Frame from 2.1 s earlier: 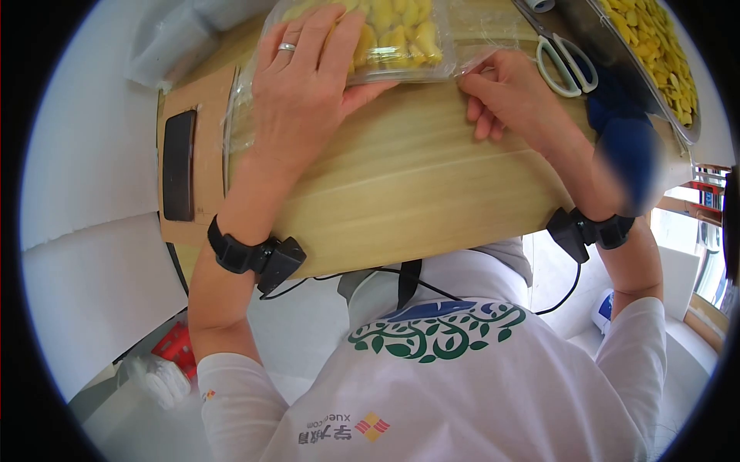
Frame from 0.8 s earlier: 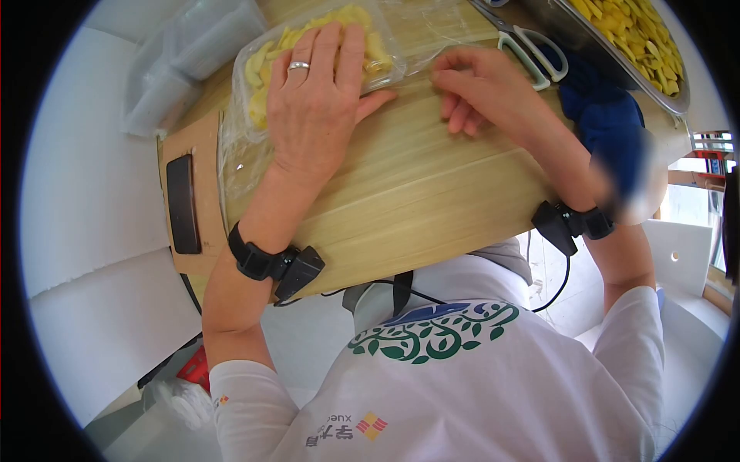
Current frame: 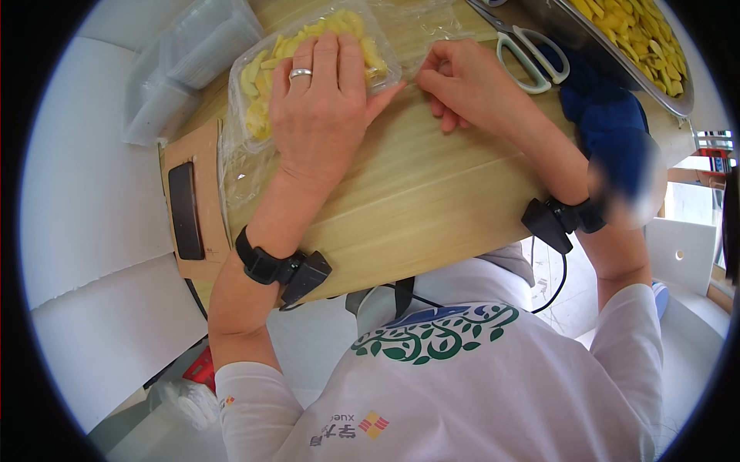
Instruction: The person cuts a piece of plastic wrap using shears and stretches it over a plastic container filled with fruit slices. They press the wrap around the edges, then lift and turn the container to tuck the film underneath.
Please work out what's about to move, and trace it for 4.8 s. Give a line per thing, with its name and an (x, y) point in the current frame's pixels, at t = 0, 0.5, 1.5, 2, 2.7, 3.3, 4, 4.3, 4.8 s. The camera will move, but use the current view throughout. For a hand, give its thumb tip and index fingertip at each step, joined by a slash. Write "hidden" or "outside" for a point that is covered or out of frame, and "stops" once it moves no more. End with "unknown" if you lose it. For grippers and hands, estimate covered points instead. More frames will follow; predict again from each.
clear plastic container of yellow fruit slices: (312, 67) (296, 69) (296, 77) (286, 85) (286, 81) (280, 88) (277, 84) (269, 88) (279, 74)
sheet of clear plastic wrap: (338, 67) (319, 70) (309, 78) (292, 96) (291, 91) (287, 99) (283, 97) (273, 103) (279, 86)
left hand: (392, 79)/(355, 39) (386, 95)/(349, 40) (334, 123)/(305, 60) (299, 136)/(260, 84) (290, 133)/(264, 84) (293, 146)/(249, 87) (294, 135)/(257, 77) (284, 140)/(230, 85) (285, 135)/(241, 80)
right hand: (428, 81)/(435, 89) (441, 77)/(445, 93) (434, 59)/(427, 69) (361, 97)/(294, 55) (366, 90)/(305, 58) (371, 104)/(296, 61) (345, 99)/(274, 75) (329, 113)/(262, 76) (316, 112)/(255, 81)

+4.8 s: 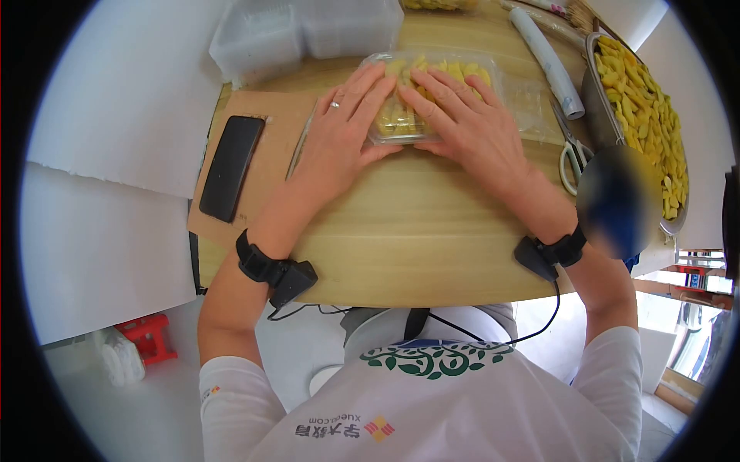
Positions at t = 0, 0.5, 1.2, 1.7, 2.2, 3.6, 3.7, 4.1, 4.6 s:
clear plastic container of yellow fruit slices: (428, 95) (433, 98) (443, 94) (446, 98) (440, 112) (446, 135) (449, 135) (448, 133) (451, 114)
sheet of clear plastic wrap: (422, 104) (433, 105) (442, 105) (443, 111) (439, 125) (450, 197) (450, 197) (448, 196) (448, 175)
left hand: (395, 145)/(398, 79) (374, 153)/(381, 75) (442, 91)/(407, 50) (428, 90)/(403, 57) (372, 73)/(365, 42) (400, 100)/(403, 89) (402, 96)/(408, 90) (405, 88)/(433, 92) (408, 72)/(427, 75)
right hand: (433, 141)/(414, 89) (472, 150)/(457, 86) (454, 86)/(472, 48) (467, 93)/(479, 50) (492, 103)/(493, 69) (525, 102)/(496, 111) (533, 99)/(503, 104) (513, 98)/(478, 94) (512, 78)/(475, 77)

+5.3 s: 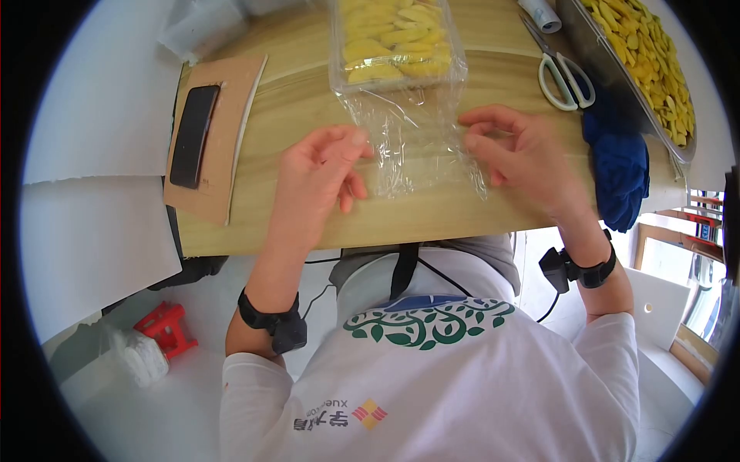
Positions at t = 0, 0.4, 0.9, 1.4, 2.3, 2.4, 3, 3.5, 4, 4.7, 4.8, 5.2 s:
sheet of clear plastic wrap: (409, 121) (405, 127) (408, 127) (414, 129) (418, 116) (415, 116) (415, 125) (418, 126) (406, 124) (414, 134) (414, 136) (422, 137)
left hand: (363, 131)/(371, 141) (365, 146)/(370, 163) (366, 163)/(365, 161) (437, 216)/(454, 201) (419, 175)/(428, 171) (415, 176)/(423, 172) (411, 173)/(417, 175) (400, 165)/(412, 166) (378, 160)/(387, 160) (398, 170)/(405, 167) (396, 169)/(403, 166) (412, 173)/(423, 174)
right hand: (476, 144)/(471, 133) (469, 157)/(476, 164) (479, 183)/(479, 180) (480, 203)/(469, 177) (463, 102)/(449, 112) (461, 106)/(447, 117) (475, 139)/(453, 153) (478, 164)/(465, 181) (486, 177)/(481, 195) (476, 207)/(464, 218) (480, 194)/(461, 205) (463, 208)/(452, 198)

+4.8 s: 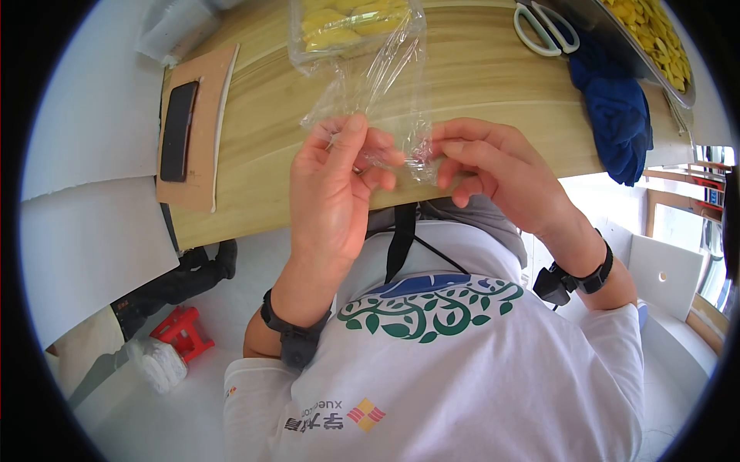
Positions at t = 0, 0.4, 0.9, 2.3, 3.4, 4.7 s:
sheet of clear plastic wrap: (372, 88) (380, 87) (385, 91) (389, 91) (394, 81) (398, 73)
left hand: (358, 124)/(368, 121) (372, 123)/(387, 125) (421, 161)/(412, 143) (411, 159)/(403, 136) (411, 155)/(401, 129) (402, 162)/(402, 133)
right hand: (452, 139)/(437, 156) (435, 156)/(426, 150) (467, 149)/(445, 151) (488, 174)/(487, 180) (482, 118)/(479, 141) (459, 65)/(448, 65)

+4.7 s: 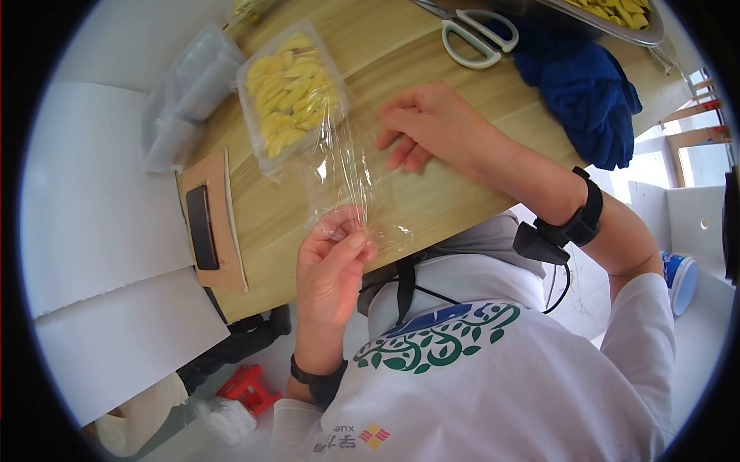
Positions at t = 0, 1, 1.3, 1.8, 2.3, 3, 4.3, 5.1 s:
sheet of clear plastic wrap: (338, 162) (340, 157) (341, 153) (340, 153) (339, 158) (337, 163) (316, 173) (310, 178)
left hand: (362, 239)/(359, 212) (369, 236)/(365, 216) (362, 237)/(358, 217) (366, 237)/(363, 219) (364, 238)/(360, 220) (376, 234)/(367, 217) (380, 243)/(371, 223) (364, 248)/(353, 230)
right hand: (391, 128)/(389, 127) (383, 125)/(380, 132) (386, 118)/(384, 136) (386, 111)/(385, 129) (384, 124)/(384, 136) (354, 43)/(352, 35) (328, 72)/(312, 77) (329, 83)/(330, 70)

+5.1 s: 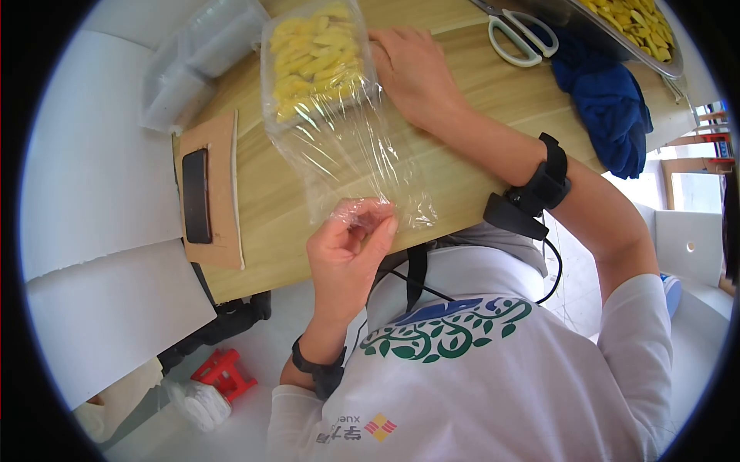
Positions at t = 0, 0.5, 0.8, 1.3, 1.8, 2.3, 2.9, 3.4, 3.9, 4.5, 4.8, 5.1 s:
sheet of clear plastic wrap: (347, 143) (338, 145) (335, 149) (334, 147) (334, 154) (334, 159) (333, 162) (330, 168) (328, 162) stops
left hand: (398, 225)/(387, 204) (387, 225)/(369, 201) (388, 228)/(374, 206) (395, 230)/(386, 216) (395, 237)/(391, 224) (367, 249)/(373, 233) (342, 209)/(361, 208) (342, 227)/(351, 227) (351, 210)/(376, 214) (346, 222)/(379, 224) (359, 221)/(387, 218) (363, 225)/(399, 223)
right hand: (377, 50)/(376, 39) (427, 83)/(420, 73) (407, 129)/(391, 127) (382, 114)/(367, 134) (368, 113)/(357, 125) (364, 120)/(352, 125) (364, 131)/(354, 128) (363, 130)/(353, 126) (364, 130)/(352, 127) (363, 130)/(352, 130) stops

